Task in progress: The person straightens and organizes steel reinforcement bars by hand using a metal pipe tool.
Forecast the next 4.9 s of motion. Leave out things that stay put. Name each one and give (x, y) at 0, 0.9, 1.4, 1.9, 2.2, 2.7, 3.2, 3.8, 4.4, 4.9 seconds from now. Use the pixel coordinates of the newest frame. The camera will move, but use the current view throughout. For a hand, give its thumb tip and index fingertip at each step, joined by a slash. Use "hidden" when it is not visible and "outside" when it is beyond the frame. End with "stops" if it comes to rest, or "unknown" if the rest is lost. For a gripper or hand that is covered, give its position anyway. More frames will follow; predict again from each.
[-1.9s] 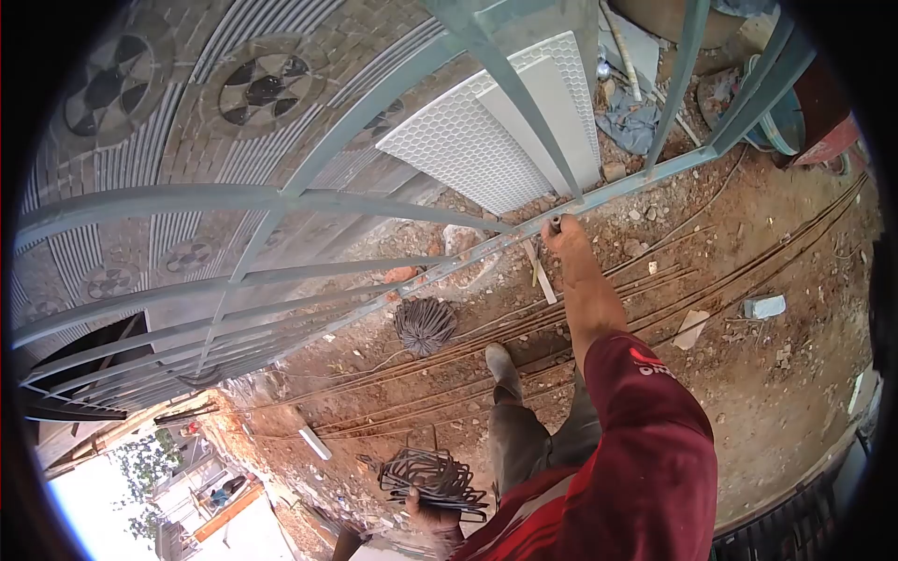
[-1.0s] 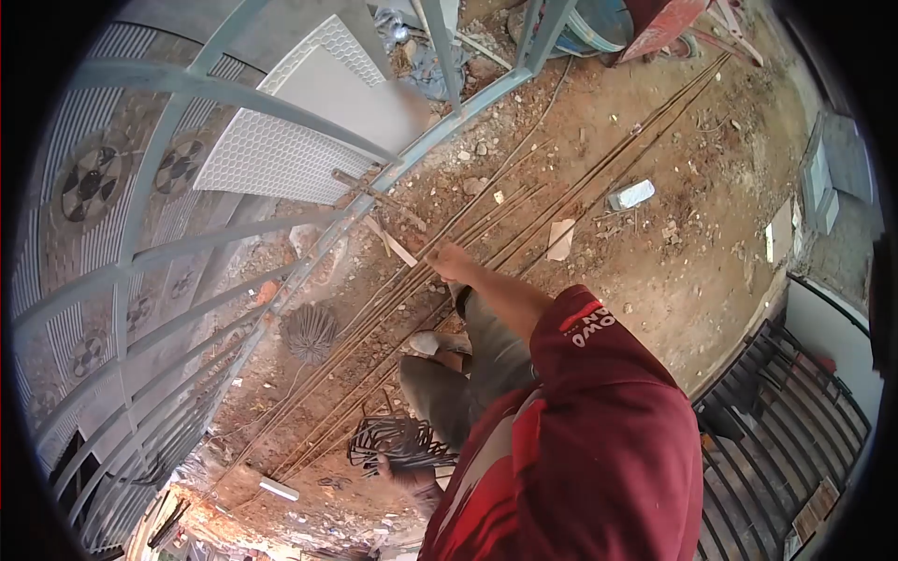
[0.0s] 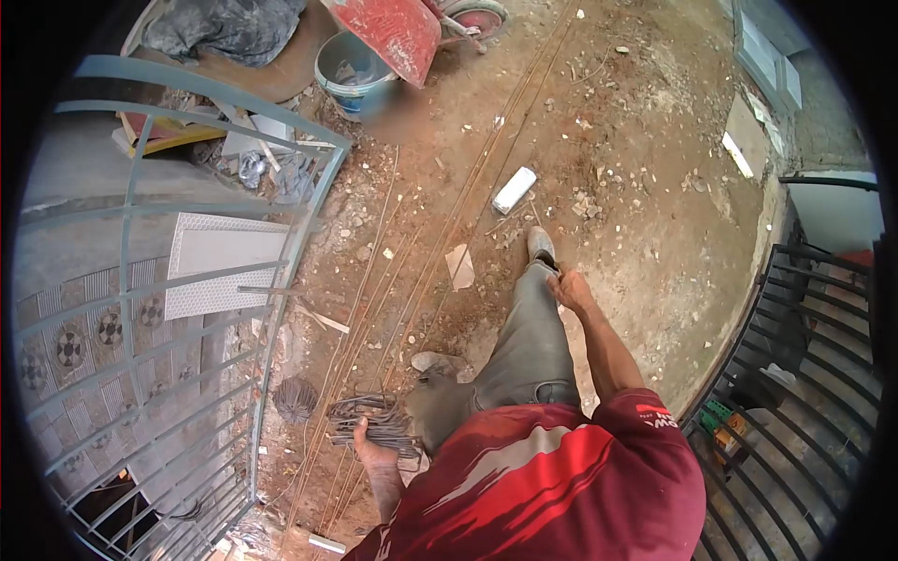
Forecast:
bundle of rectangular steel stirrups: (373, 424) (444, 341) (403, 228) (431, 188) stops
short white concrete block: (515, 188) (515, 188) (515, 188) (511, 193) (538, 185) (533, 179) (536, 180) (534, 181) (504, 167) (497, 163)
bundle of long rusty rebars: (428, 273) (428, 273) (428, 273) (428, 273) (428, 273) (428, 273) (482, 178) (491, 171) (495, 174) (492, 182)
left hand: (362, 418)/(369, 407) (443, 313)/(445, 312) (426, 218)/(422, 226) (462, 191)/(451, 189) (435, 184)/(432, 192) (495, 196)/(469, 179) (484, 194)/(466, 188) (478, 191)/(469, 193) (489, 188)/(479, 193) (493, 193)/(483, 198)
right hand: (547, 281)/(557, 270) (590, 206)/(592, 198) (534, 203)/(521, 181) (522, 196)/(518, 179) (540, 185)/(545, 185) (534, 196)/(536, 168) (540, 195)/(540, 168) (547, 195)/(545, 171) (515, 183)/(519, 157) (520, 182)/(529, 163)

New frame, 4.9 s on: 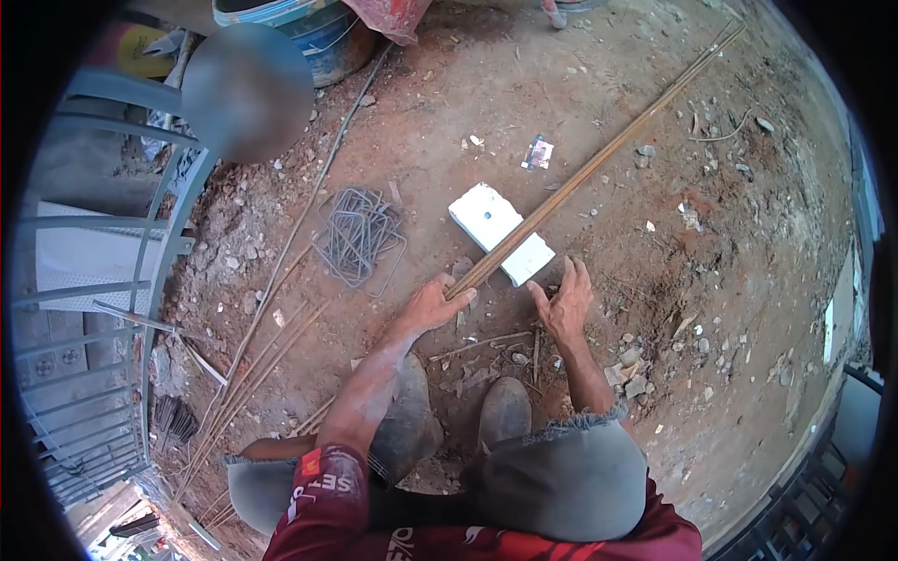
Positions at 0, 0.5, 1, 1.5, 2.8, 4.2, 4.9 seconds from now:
short white concrete block: (501, 233) (501, 231) (497, 228) (580, 149) (615, 119) (616, 104) (680, 65)
bundle of long rusty rebars: (463, 283) (448, 302) (470, 279) (471, 282) (473, 274) (546, 205) (552, 205)
left hand: (467, 295)/(448, 293) (362, 256)/(323, 262) (473, 280)/(460, 295) (466, 287)/(454, 306) (457, 279)/(436, 287) (606, 169)/(591, 173) (584, 185)/(566, 186)
right hand: (530, 289)/(566, 257) (502, 286)/(532, 250) (505, 287)/(543, 238) (589, 197)/(622, 161) (591, 214)/(632, 190) (626, 155)/(635, 133) (678, 120)/(697, 103)

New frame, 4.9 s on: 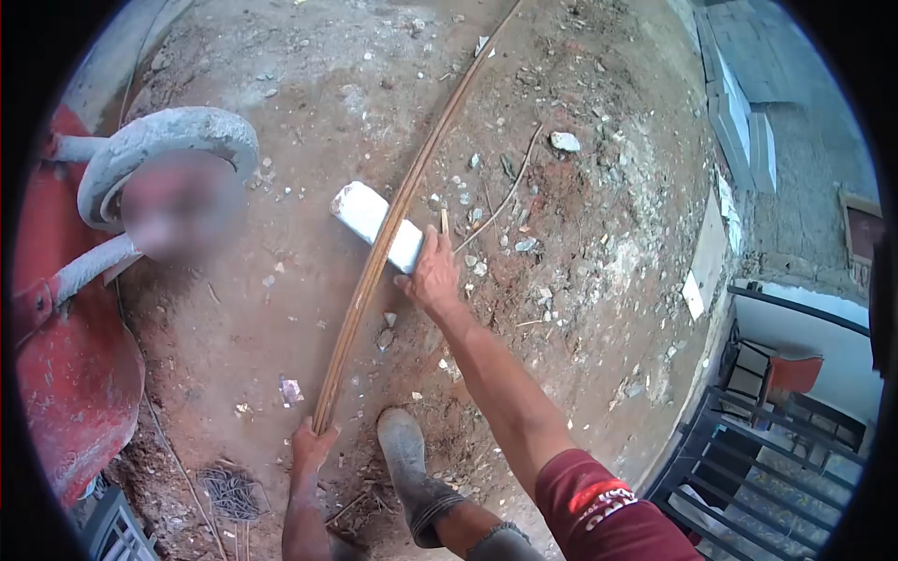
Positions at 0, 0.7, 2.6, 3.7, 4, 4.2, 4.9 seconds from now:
short white concrete block: (380, 226) (320, 297) hidden hidden hidden hidden hidden
bundle of long rusty rebars: (328, 400) (293, 495) outside stops
left hand: (335, 428)/(324, 423) (328, 494)/(291, 491) outside outside outside outside outside
right hand: (407, 280)/(432, 230) (429, 465)/(433, 443) outside outside outside outside unknown

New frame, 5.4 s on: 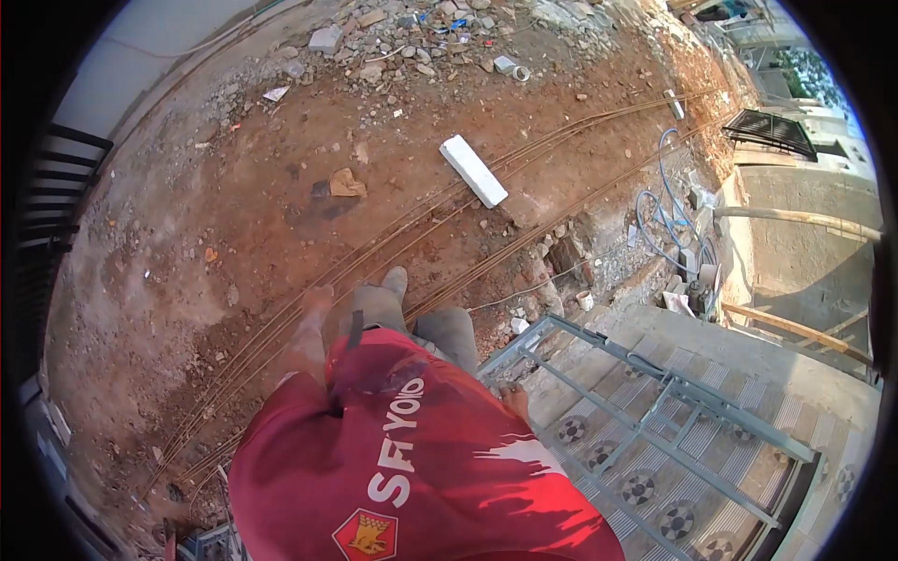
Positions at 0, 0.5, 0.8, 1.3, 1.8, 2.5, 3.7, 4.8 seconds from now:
bundle of long rusty rebars: (368, 255) (368, 255) (368, 255) (360, 230) (356, 229) (369, 235) (357, 273) (302, 292)
long white concrete block: (473, 171) (473, 171) (467, 165) (489, 188) (495, 251) (431, 261) (363, 288) (375, 292)
left hand: (330, 286)/(328, 296) (349, 273)/(358, 282) (365, 280)/(374, 293) (337, 265)/(347, 283) (336, 260)/(338, 274) (341, 272)/(341, 272) (364, 299)/(364, 303) (339, 323)/(347, 315)
right hand: (494, 389)/(501, 383) (514, 275)/(519, 261) (475, 194)/(490, 169) (488, 200)/(505, 186) (504, 265)/(512, 245) (448, 270)/(451, 248) (382, 306)/(386, 287) (379, 280)/(378, 272)

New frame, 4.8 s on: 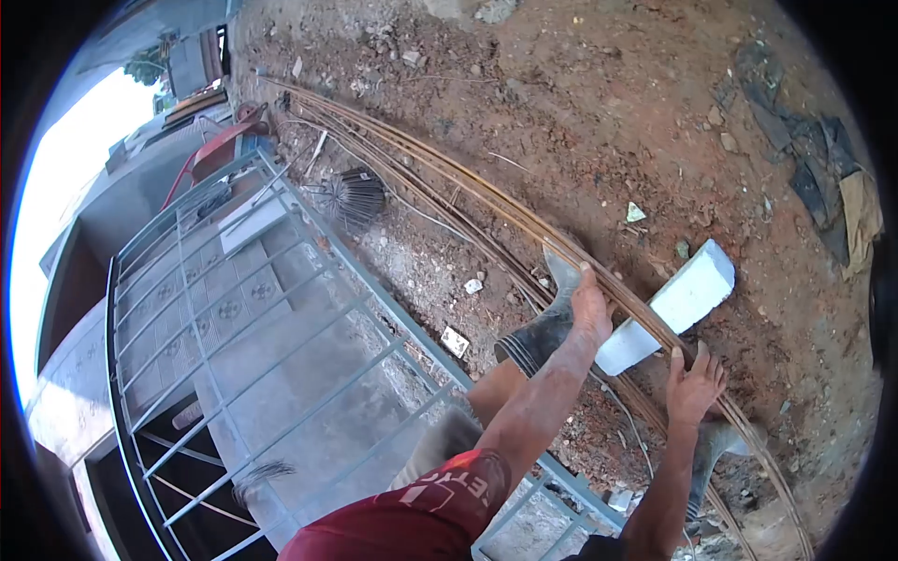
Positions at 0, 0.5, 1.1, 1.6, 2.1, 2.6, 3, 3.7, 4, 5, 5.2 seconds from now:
bundle of long rusty rebars: (582, 261) (582, 245) (365, 75) stops
flat wooden stick: hidden hidden (316, 152) (316, 152) (316, 152) (316, 152) (316, 152) (316, 152) (316, 152) (319, 167) (296, 165)
yellow-handled pliers: hidden hidden hidden hidden hidden hidden hidden (294, 164) (294, 164) (298, 167) (273, 163)
left hand: (582, 265)/(605, 271) (596, 260)/(619, 274) (391, 361)/(392, 361) (393, 354)/(408, 357) (275, 303)/(286, 299) (403, 319)/(425, 327) (283, 257)/(294, 254) (219, 146)/(229, 146) (243, 154)/(254, 162) (260, 165)/(269, 177) (260, 164)/(270, 178)

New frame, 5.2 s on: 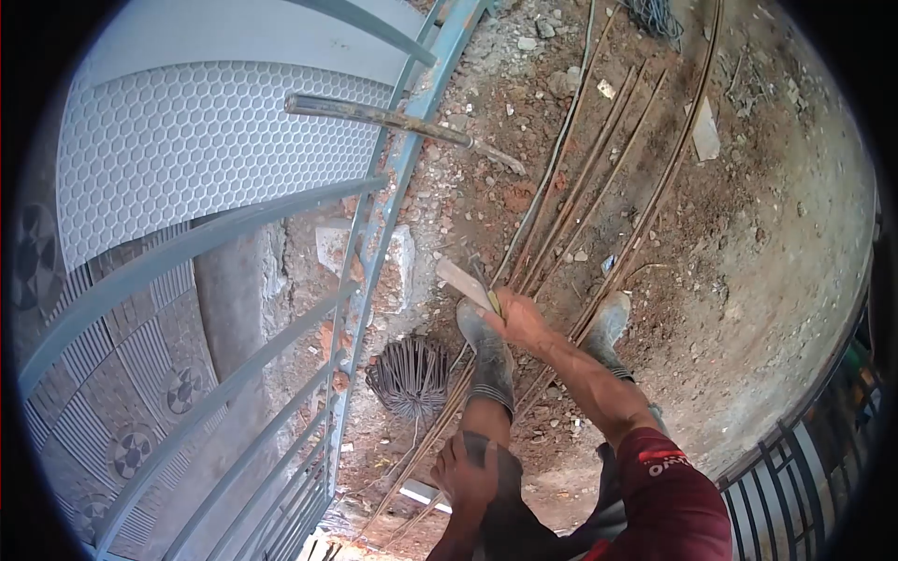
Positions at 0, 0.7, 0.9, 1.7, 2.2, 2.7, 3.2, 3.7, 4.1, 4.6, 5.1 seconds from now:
bundle of rectangular steel stirrups: (651, 17) (651, 17) (651, 17) (651, 17) (651, 17) (651, 17) (654, 9) (656, 12) (674, 1) outside outside
flat wooden stick: (469, 286) (723, 560) hidden hidden hidden (779, 59) (755, 59) (754, 50) (756, 56) stops
yellow-handled pliers: (491, 296) hidden hidden hidden hidden hidden (764, 33) (760, 24) (761, 28) (754, 24) (751, 23)
left hand: (492, 448)/(457, 435) (760, 549)/(769, 522) unknown
right hand: (483, 316)/(496, 305) outside/(750, 547) unknown

